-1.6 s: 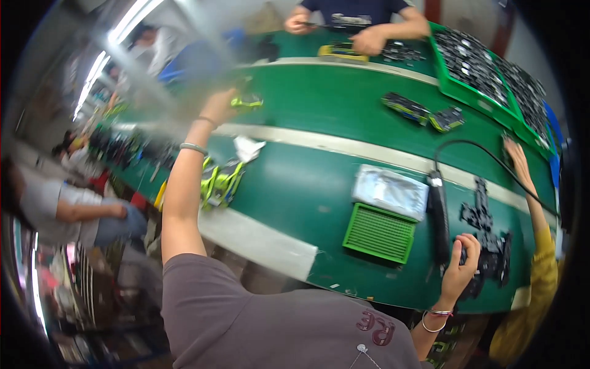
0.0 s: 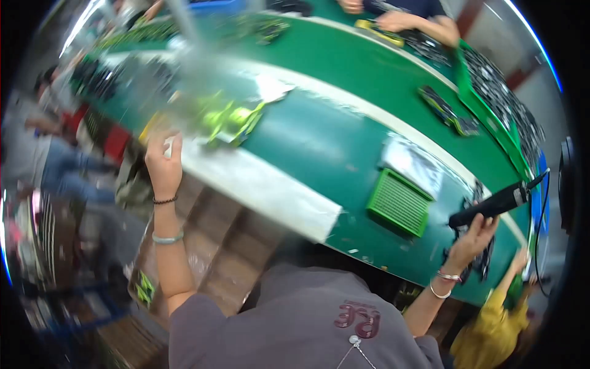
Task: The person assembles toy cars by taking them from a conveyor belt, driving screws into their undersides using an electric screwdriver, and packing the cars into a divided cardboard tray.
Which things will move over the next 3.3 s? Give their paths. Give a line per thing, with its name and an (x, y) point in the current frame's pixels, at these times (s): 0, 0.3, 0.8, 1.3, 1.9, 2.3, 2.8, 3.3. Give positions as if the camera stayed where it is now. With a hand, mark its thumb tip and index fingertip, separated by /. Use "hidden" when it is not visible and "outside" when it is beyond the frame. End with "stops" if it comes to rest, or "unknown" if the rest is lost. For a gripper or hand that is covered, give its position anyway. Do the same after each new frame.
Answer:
black corded electric screwdriver: (491, 205) (486, 246) (482, 243) (482, 248) (479, 247) (485, 239) stops
lime green and black toy car: hidden hidden hidden (406, 47) (414, 87) stops
left hand: (176, 138)/(175, 133) (399, 110)/(401, 101) (451, 123)/(457, 109) (413, 79)/(411, 67) (408, 96)/(409, 79) (411, 92)/(412, 81) (408, 82)/(403, 79) (404, 98)/(413, 88)
right hand: (484, 217)/(495, 209) (480, 249)/(492, 233) (472, 249)/(469, 223) (473, 257)/(468, 228) (471, 265)/(466, 226) (478, 259)/(468, 223) stops

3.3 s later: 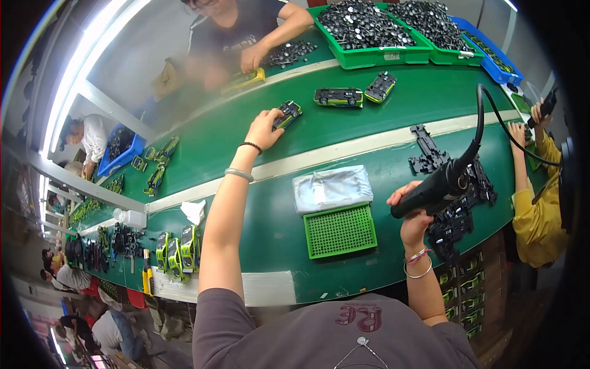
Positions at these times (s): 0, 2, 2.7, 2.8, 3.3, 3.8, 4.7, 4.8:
black corded electric screwdriver: (431, 189) (409, 176) (413, 169) (433, 159) (398, 130) (382, 120) (416, 184) (413, 181)
lime green and black toy car: (285, 116) hidden (333, 186) stops
right hand: (431, 221)/(405, 191) (422, 215)/(369, 188) (436, 214)/(372, 180) (458, 206)/(383, 163) (419, 162)/(365, 148) (402, 137)/(358, 146) (436, 220)/(376, 192) (431, 218)/(373, 192)

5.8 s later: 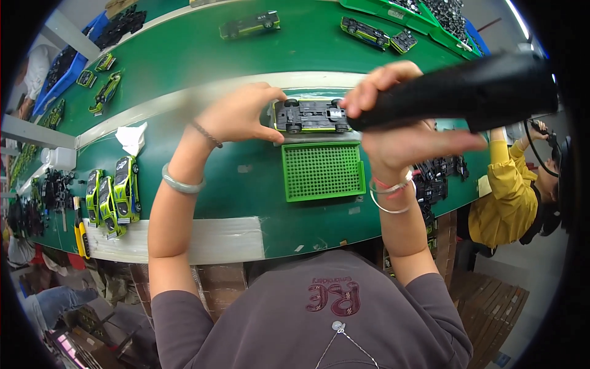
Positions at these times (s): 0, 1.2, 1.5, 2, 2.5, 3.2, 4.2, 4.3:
black corded electric screwdriver: (452, 95) (306, 31) (457, 90) (426, 140) (425, 144) (427, 122) (429, 126) (422, 128)
lime green and black toy car: (312, 116) (315, 117) (291, 96) (209, 62) (359, 52) (98, 261) hidden hidden
left hand: (277, 135)/(283, 98) (278, 140)/(282, 101) (269, 106)/(271, 68) (212, 71)/(213, 59) (351, 60)/(354, 44) (111, 282)/(93, 278) (119, 317)/(119, 318) (116, 317)/(116, 317)
right hand: (477, 158)/(387, 78) (332, 67)/(271, 76) (472, 140)/(390, 78) (435, 173)/(391, 140) (434, 175)/(387, 141) (441, 141)/(399, 114) (450, 159)/(410, 121) (443, 158)/(401, 121)

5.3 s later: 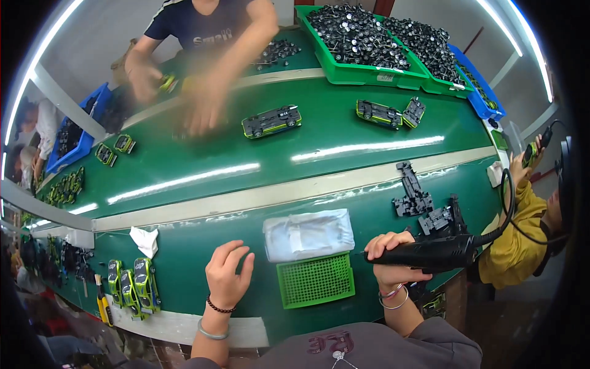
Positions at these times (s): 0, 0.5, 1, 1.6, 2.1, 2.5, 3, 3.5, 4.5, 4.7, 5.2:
black corded electric screwdriver: (426, 254) (415, 232) (408, 233) (412, 218) (406, 223) (407, 223) (406, 221) (408, 223) (433, 242) (407, 236) (398, 234)
lime green and black toy car: hidden (212, 138) (214, 133) (324, 240) (325, 239) (327, 240) (327, 236) (320, 235) (317, 236) (313, 236) (311, 236)
left hand: (249, 254)/(244, 249) (232, 219)/(227, 210) (215, 142)/(211, 123) (313, 243)/(321, 217) (312, 243)/(320, 218) (307, 242)/(320, 216) (313, 240)/(331, 229) (307, 240)/(317, 226) (310, 239)/(328, 223) stops
right hand: (435, 282)/(392, 243) (423, 266)/(382, 227) (405, 269)/(374, 235) (410, 254)/(372, 226) (404, 260)/(372, 227) (402, 261)/(371, 228) (402, 261)/(370, 228) (406, 264)/(364, 234) (446, 283)/(386, 237) (414, 281)/(354, 235) (400, 280)/(347, 233)

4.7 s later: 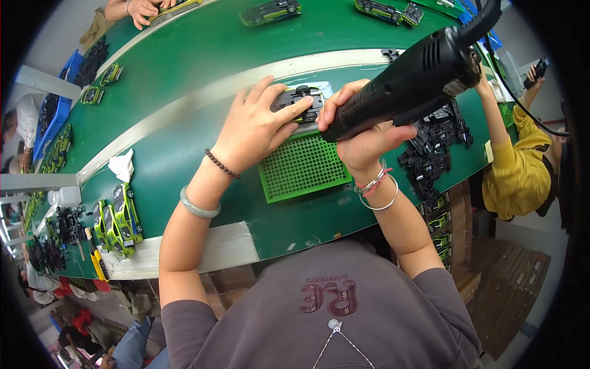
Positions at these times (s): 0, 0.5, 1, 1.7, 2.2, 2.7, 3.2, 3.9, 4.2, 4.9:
black corded electric screwdriver: (404, 86) (391, 86) (434, 78) (367, 27) (359, 32) (398, 87) (393, 86) (390, 28) (259, 20) (231, 38)
left hand: (293, 125)/(310, 102) (294, 125)/(311, 101) (296, 124)/(313, 101) (292, 123)/(312, 99) (294, 123)/(312, 100) (293, 123)/(310, 99) (294, 123)/(311, 99) (247, 135)/(243, 97) (250, 133)/(250, 96) (249, 138)/(236, 108)
right hand: (425, 142)/(340, 97) (407, 141)/(330, 99) (457, 134)/(358, 73) (395, 65)/(321, 56) (392, 54)/(318, 53) (427, 141)/(338, 99) (411, 137)/(332, 102) (448, 97)/(298, 48) (299, 54)/(227, 65) (246, 56)/(219, 87)

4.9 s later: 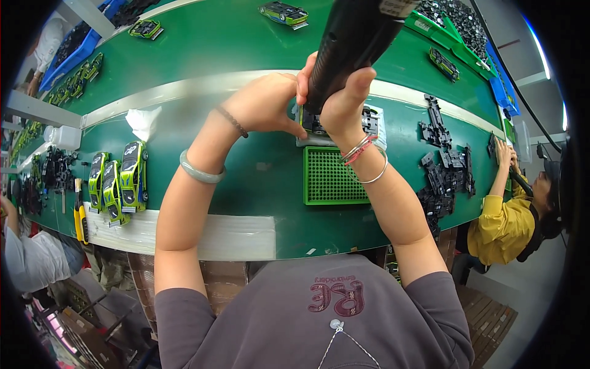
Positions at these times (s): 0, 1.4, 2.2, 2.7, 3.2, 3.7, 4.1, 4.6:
black corded electric screwdriver: (352, 44) (450, 151) (447, 156) (445, 151) (448, 143) (405, 128) (408, 158) (408, 158)
lime green and black toy car: (339, 122) (203, 45) (328, 44) (83, 104) (117, 272) (138, 233) (209, 217) (252, 197)
left hand: (300, 137)/(296, 104) (215, 46)/(212, 26) (316, 55)/(323, 39) (85, 127)/(73, 115) (113, 271)/(106, 266) (114, 238)/(131, 211) (187, 210)/(202, 182) (244, 188)/(247, 174)
right hand: (376, 71)/(306, 79) (456, 184)/(419, 146) (449, 187)/(415, 148) (449, 179)/(416, 143) (456, 166)/(422, 131) (406, 147)/(418, 138) (288, 206)/(285, 161) (256, 180)/(241, 168)

